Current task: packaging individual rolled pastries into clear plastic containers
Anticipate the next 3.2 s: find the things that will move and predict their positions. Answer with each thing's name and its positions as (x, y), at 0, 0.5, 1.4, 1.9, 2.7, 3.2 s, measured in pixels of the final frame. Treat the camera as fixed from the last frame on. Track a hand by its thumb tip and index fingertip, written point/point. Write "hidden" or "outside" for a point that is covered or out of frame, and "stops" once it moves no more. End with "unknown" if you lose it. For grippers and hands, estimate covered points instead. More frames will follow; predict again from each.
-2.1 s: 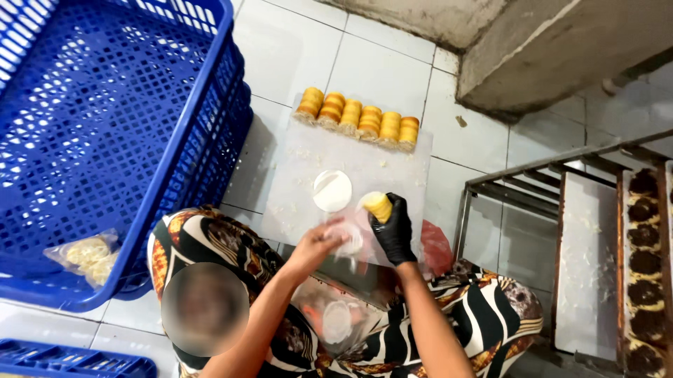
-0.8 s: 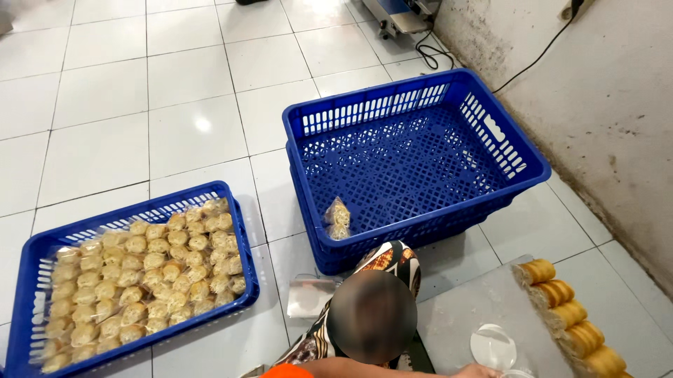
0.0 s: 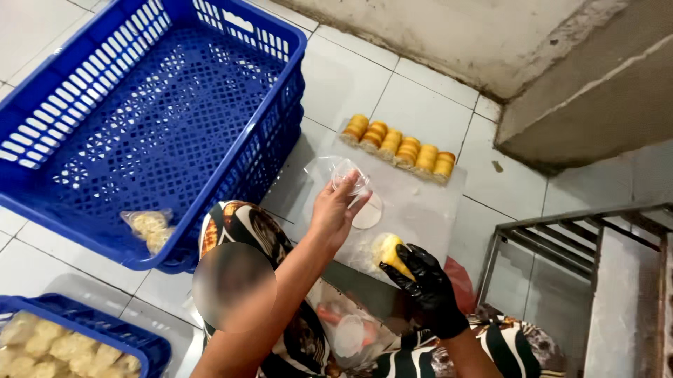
yellow rolled pastry: (392, 255) (411, 237) (417, 235) (412, 236) stops
clear printed plastic bag: (339, 178) (360, 188) (373, 204) (371, 206) (374, 207) (382, 208)
left hand: (352, 175)/(355, 174) (366, 182)/(369, 183) (377, 208)/(372, 215) (380, 210)/(382, 214) (380, 207)/(379, 212) (391, 213)/(397, 212)
right hand: (400, 276)/(385, 265) (418, 258)/(415, 242) (425, 253)/(415, 243) (418, 255)/(409, 245) (414, 255)/(405, 238) (412, 253)/(404, 239)

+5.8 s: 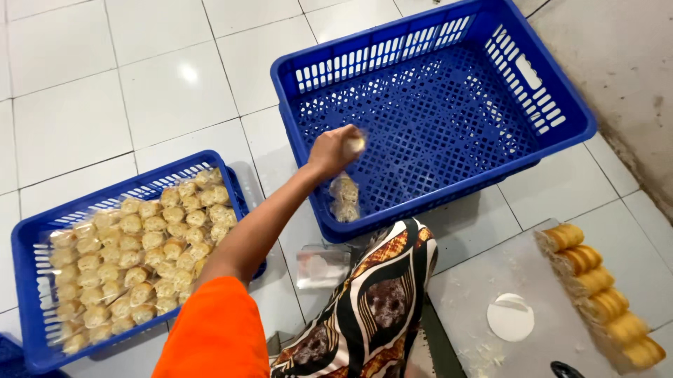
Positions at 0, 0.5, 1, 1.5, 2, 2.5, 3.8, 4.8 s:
yellow rolled pastry: (354, 144) (333, 177) (334, 172) stops
clear printed plastic bag: (354, 146) (332, 177) (332, 172) stops
yellow rolled pastry: (641, 354) (641, 354) (641, 354) (641, 354) (641, 354) (641, 354) (639, 346) (585, 376)
clear printed plastic bag: hidden hidden hidden hidden outside hidden (554, 280) (549, 259)
round white paper liner: hidden hidden hidden hidden (526, 326) (522, 324) outside outside
left hand: (358, 156)/(359, 137) (368, 164)/(348, 168) (360, 188)/(346, 204) (435, 219)/(438, 205) outside outside (553, 284)/(549, 276) (545, 265)/(532, 254)

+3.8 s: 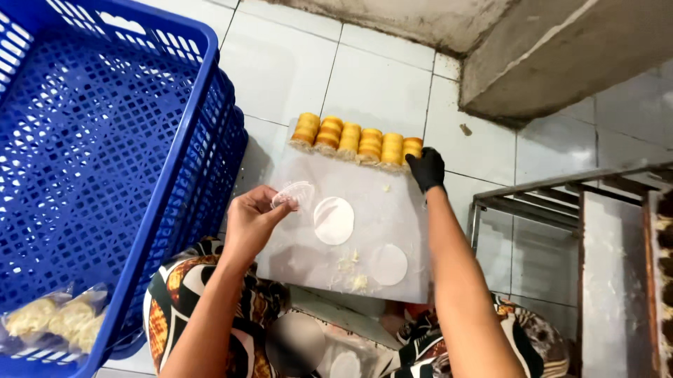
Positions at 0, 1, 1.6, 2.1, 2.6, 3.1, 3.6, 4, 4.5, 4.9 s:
yellow rolled pastry: (412, 150) (405, 206) (394, 190) (387, 191) (401, 233) (388, 256) (388, 254) (396, 247) (376, 269) (375, 264)
clear printed plastic bag: (297, 200) (284, 184) (284, 177) (282, 176) (275, 183) (282, 193) (318, 214) (354, 247) (357, 251) (359, 253)
round white paper liner: (388, 265) (388, 265) (388, 265) (388, 265) (388, 265) (388, 265) (380, 252) (386, 246) hidden hidden
left hand: (299, 203)/(291, 201) (286, 190)/(271, 193) (284, 184)/(270, 188) (285, 183)/(270, 188) (281, 189)/(263, 193) (289, 198)/(271, 202) (317, 221)/(302, 222) (366, 265)/(359, 261) (353, 254)/(345, 254) (357, 255)/(351, 252)
right hand: (405, 154)/(419, 153) (402, 214)/(421, 192) (400, 196)/(400, 187) (376, 198)/(371, 191) (394, 239)/(401, 216) (381, 265)/(406, 234) (376, 257)/(395, 240) (384, 249)/(403, 229) (363, 277)/(388, 245) (367, 268)/(387, 238)

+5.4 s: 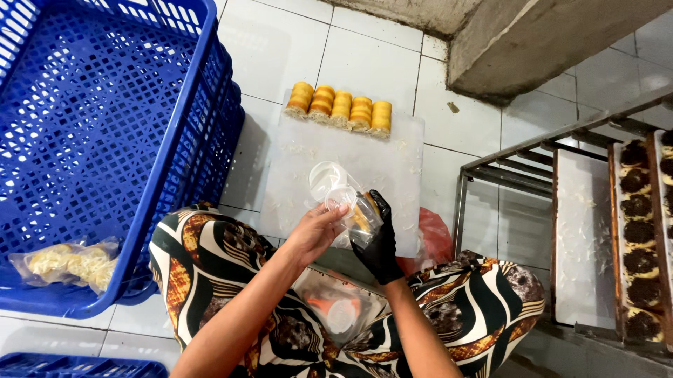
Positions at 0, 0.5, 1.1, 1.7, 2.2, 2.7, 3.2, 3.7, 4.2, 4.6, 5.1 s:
yellow rolled pastry: (363, 214) (369, 215) (360, 211) (379, 216) (386, 215) (378, 222) (383, 219) (373, 220) (366, 217) (364, 220) (369, 217)
clear printed plastic bag: (350, 207) (356, 214) (327, 196) (337, 194) (338, 193) (336, 197) (345, 198) (349, 200) (341, 197) stops
left hand: (352, 204)/(344, 207) (357, 213)/(352, 212) (332, 199)/(330, 200) (336, 199)/(334, 200) (328, 191)/(330, 202) (329, 191)/(332, 207) (333, 194)/(336, 207) (336, 193)/(344, 209) (326, 190)/(343, 197) (327, 191)/(342, 197) (329, 189)/(337, 201)
right hand: (352, 222)/(375, 188) (355, 218)/(375, 195) (352, 225)/(353, 221) (382, 238)/(384, 206) (414, 238)/(381, 232) (389, 241)/(384, 218) (385, 244)/(386, 216) (378, 235)/(366, 228) (378, 236)/(364, 227) (376, 239)/(362, 230) (372, 233)/(357, 222)

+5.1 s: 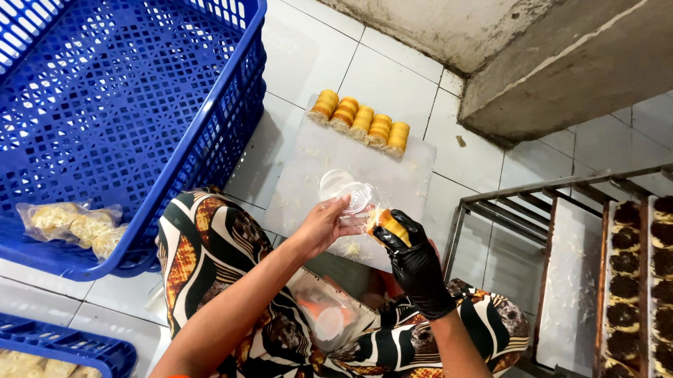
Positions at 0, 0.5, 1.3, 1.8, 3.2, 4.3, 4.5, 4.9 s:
yellow rolled pastry: (387, 226) (361, 227) (362, 220) (347, 215) (33, 218) hidden hidden hidden
clear printed plastic bag: (361, 202) (346, 199) (351, 205) (344, 207) (33, 213) hidden hidden hidden
yellow rolled pastry: (397, 139) (397, 139) (397, 139) (397, 139) (397, 139) (397, 139) (405, 138) (413, 146)
left hand: (350, 193)/(356, 205) (365, 214)/(367, 201) (355, 201)/(365, 206) (354, 204)/(361, 205) (59, 198)/(31, 214) (309, 212)/(315, 193) (321, 207)/(324, 191) (320, 196)/(321, 178)
right hand: (387, 242)/(374, 229) (357, 251)/(362, 222) (367, 237)/(368, 224) (356, 235)/(375, 206) (364, 226)/(368, 213) (413, 178)/(427, 174) (392, 138)/(405, 145) (406, 149)/(413, 156)

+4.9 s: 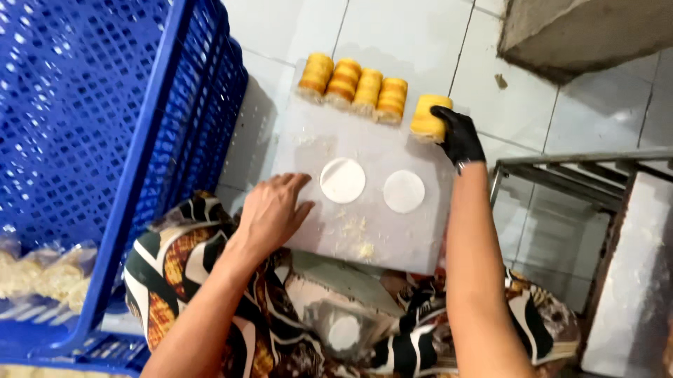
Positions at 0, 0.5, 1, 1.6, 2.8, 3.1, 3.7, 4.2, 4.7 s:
yellow rolled pastry: (429, 118) (391, 266) (365, 237) (372, 218) (366, 223) (388, 212) (399, 187) stops
left hand: (309, 207)/(309, 182) (298, 215)/(298, 192) (289, 211)/(289, 189) (287, 212)/(287, 190) (296, 218)/(297, 195) (299, 222)/(299, 200) (337, 319)/(339, 304) (335, 301)/(348, 296) (328, 292)/(337, 299)
right hand: (421, 117)/(430, 121) (386, 276)/(392, 252) (366, 234)/(381, 225) (346, 217)/(351, 212) (374, 228)/(377, 199) (384, 214)/(407, 182) (385, 200)/(429, 160) (387, 200)/(393, 176) (396, 195)/(389, 177)

